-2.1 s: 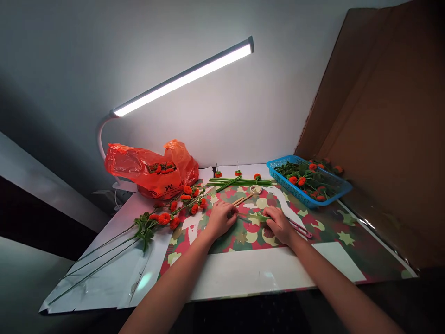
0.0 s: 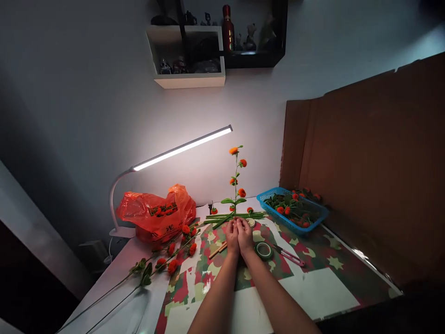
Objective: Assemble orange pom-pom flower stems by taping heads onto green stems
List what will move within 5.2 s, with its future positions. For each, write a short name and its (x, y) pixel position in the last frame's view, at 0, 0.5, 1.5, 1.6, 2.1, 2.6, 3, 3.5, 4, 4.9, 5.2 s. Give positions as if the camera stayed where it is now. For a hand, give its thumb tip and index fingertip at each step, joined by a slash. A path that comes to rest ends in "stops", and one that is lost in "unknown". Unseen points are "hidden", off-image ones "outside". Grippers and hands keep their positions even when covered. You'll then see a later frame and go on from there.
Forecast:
orange pom-pom flower stem: (236, 188) (249, 188) (240, 187) (237, 189) (232, 189) (229, 188) (229, 189) (233, 194) (243, 191) (236, 199) (230, 194)
left hand: (237, 220)/(239, 224) (242, 223)/(245, 226) (232, 209)/(224, 201) (235, 201)/(226, 191) (229, 183)/(228, 180) (229, 176)/(228, 174) (228, 176)/(227, 174) (223, 199)/(231, 195) (244, 236)/(244, 235) stops
right hand: (237, 218)/(234, 218) (243, 211)/(241, 213) (244, 215)/(241, 219) (243, 216)/(241, 221) (243, 216)/(240, 222) (241, 217)/(238, 221) (241, 217)/(238, 223) (241, 217)/(240, 220) (246, 217)/(244, 220) (276, 215)/(273, 210) (344, 218)/(343, 219)

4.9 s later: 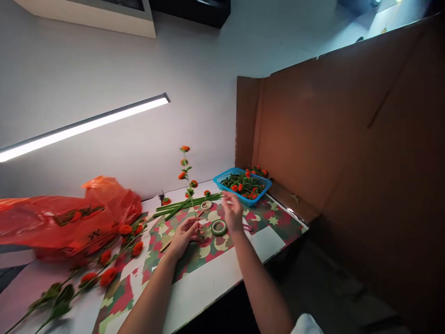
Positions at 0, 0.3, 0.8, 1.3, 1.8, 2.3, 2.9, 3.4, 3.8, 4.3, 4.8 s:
orange pom-pom flower stem: (188, 185) (181, 181) (187, 174) (190, 178) (190, 175) (177, 183) (168, 182) (171, 181) (173, 181) stops
orange pom-pom flower stem: (266, 175) (266, 175) (270, 171) (232, 155) (213, 163) (202, 169) (205, 168) (238, 156) (275, 167) (273, 175) (271, 174)
left hand: (199, 221)/(198, 219) (200, 219)/(198, 218) (202, 220)/(201, 219) (202, 220)/(202, 219) (201, 222)/(201, 222) (193, 228)/(194, 228) stops
right hand: (228, 195)/(226, 190) (281, 187)/(281, 188) (283, 180)/(284, 184) (226, 194)/(228, 196) (206, 210)/(208, 210) (199, 216)/(199, 215) (201, 219)/(201, 215) (262, 191)/(261, 191) (295, 193)/(295, 194) (297, 199)/(295, 200) (299, 194)/(297, 194)

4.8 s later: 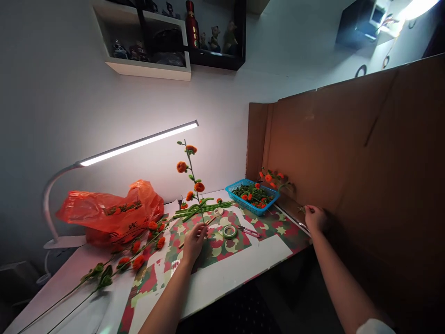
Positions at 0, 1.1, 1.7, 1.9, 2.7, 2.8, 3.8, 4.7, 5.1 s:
orange pom-pom flower stem: (195, 185) (198, 186) (209, 185) (210, 185) (202, 185) (200, 185) (192, 188) (193, 192) (188, 201)
left hand: (207, 228)/(207, 228) (208, 228)/(208, 228) (209, 229)/(210, 230) (210, 229)/(211, 229) (212, 226)/(212, 228) (212, 226)/(213, 228) (183, 173)/(181, 172) (184, 180)/(183, 178) (184, 180)/(186, 180)
right hand: (307, 207)/(306, 207) (301, 207)/(297, 207) (220, 197)/(221, 192) (208, 188)/(207, 188) (200, 186)/(202, 186) (199, 186)/(200, 187) (191, 195)/(194, 195) (189, 198)/(192, 197) (200, 186)/(200, 183)

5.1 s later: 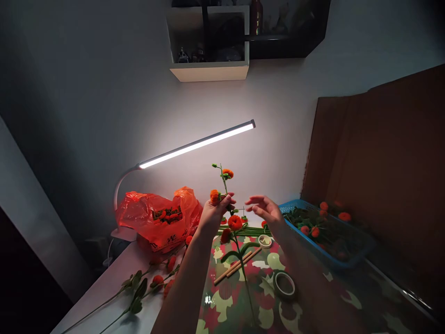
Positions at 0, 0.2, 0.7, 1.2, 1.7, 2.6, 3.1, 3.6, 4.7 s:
orange pom-pom flower stem: (233, 225) (244, 235) (258, 241) (249, 230) (244, 215) (236, 206) (235, 209) (229, 205) (254, 194)
left hand: (231, 196)/(232, 195) (248, 204)/(249, 203) (263, 209)/(263, 208) (247, 198)/(245, 195) (237, 200)/(239, 195) (233, 199)/(232, 196) (230, 198)/(228, 196) (223, 196)/(229, 196) (259, 235)/(253, 242)
right hand: (251, 208)/(249, 202) (265, 197)/(271, 174) (273, 195)/(271, 186) (266, 203)/(256, 199) (247, 228)/(245, 231) (253, 209)/(249, 202) (246, 237)/(248, 244) (245, 222)/(242, 229) (248, 216)/(250, 223)

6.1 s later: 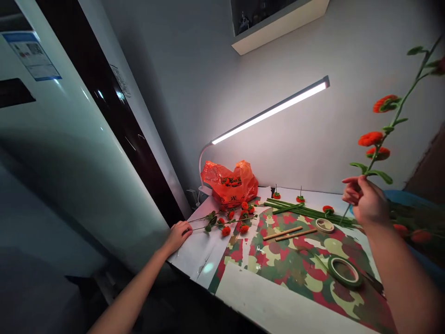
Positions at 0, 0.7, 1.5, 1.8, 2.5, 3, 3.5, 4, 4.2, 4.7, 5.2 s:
orange pom-pom flower stem: (381, 144) (336, 185) (316, 178) (327, 178) (322, 178) (306, 184) (317, 184) (363, 191) (368, 188) (362, 197) (362, 199)
orange pom-pom flower stem: (221, 224) (295, 176) (297, 173) (303, 173) (309, 175) (305, 166) (317, 167) (331, 175) (331, 173) (318, 174) (326, 177)
orange pom-pom flower stem: (218, 215) (218, 215) (218, 215) (218, 215) (218, 215) (218, 215) (218, 215) (238, 208) (255, 188) (291, 176) (289, 178)
left hand: (194, 230)/(194, 232) (292, 216)/(290, 216) (298, 222)/(297, 226) (301, 224)/(300, 229) (305, 227)/(305, 228) (309, 231)/(308, 231) (200, 218)/(199, 218) (205, 227)/(204, 230) (229, 227)/(228, 231) (298, 218)/(299, 223) (301, 225)/(302, 230)
right hand: (359, 173)/(347, 182) (330, 214)/(323, 218) (312, 223)/(305, 227) (309, 225)/(300, 226) (309, 225)/(299, 221) (307, 224)/(298, 227) (313, 226)/(306, 230) (319, 226)/(314, 230) (322, 225)/(316, 230) (318, 224)/(312, 230) (313, 225)/(308, 230)

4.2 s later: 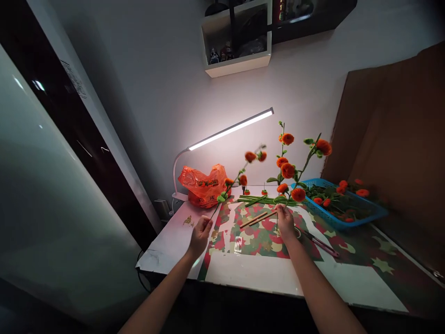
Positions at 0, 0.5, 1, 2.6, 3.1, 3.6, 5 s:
orange pom-pom flower stem: (300, 176) (298, 182) (299, 184) (271, 206) (261, 223) hidden (304, 178)
orange pom-pom flower stem: (282, 170) (275, 171) (280, 172) (275, 171) (271, 173) (271, 171) (278, 172)
orange pom-pom flower stem: (232, 186) (257, 174) (256, 175) hidden hidden (258, 173) (259, 174)
left hand: (212, 221)/(211, 226) (264, 204)/(265, 208) (266, 208)/(267, 213) unknown
right hand: (279, 205)/(276, 210) (277, 205)/(274, 211) (274, 207)/(271, 212) (272, 213)/(271, 216) (267, 211)/(268, 211) unknown

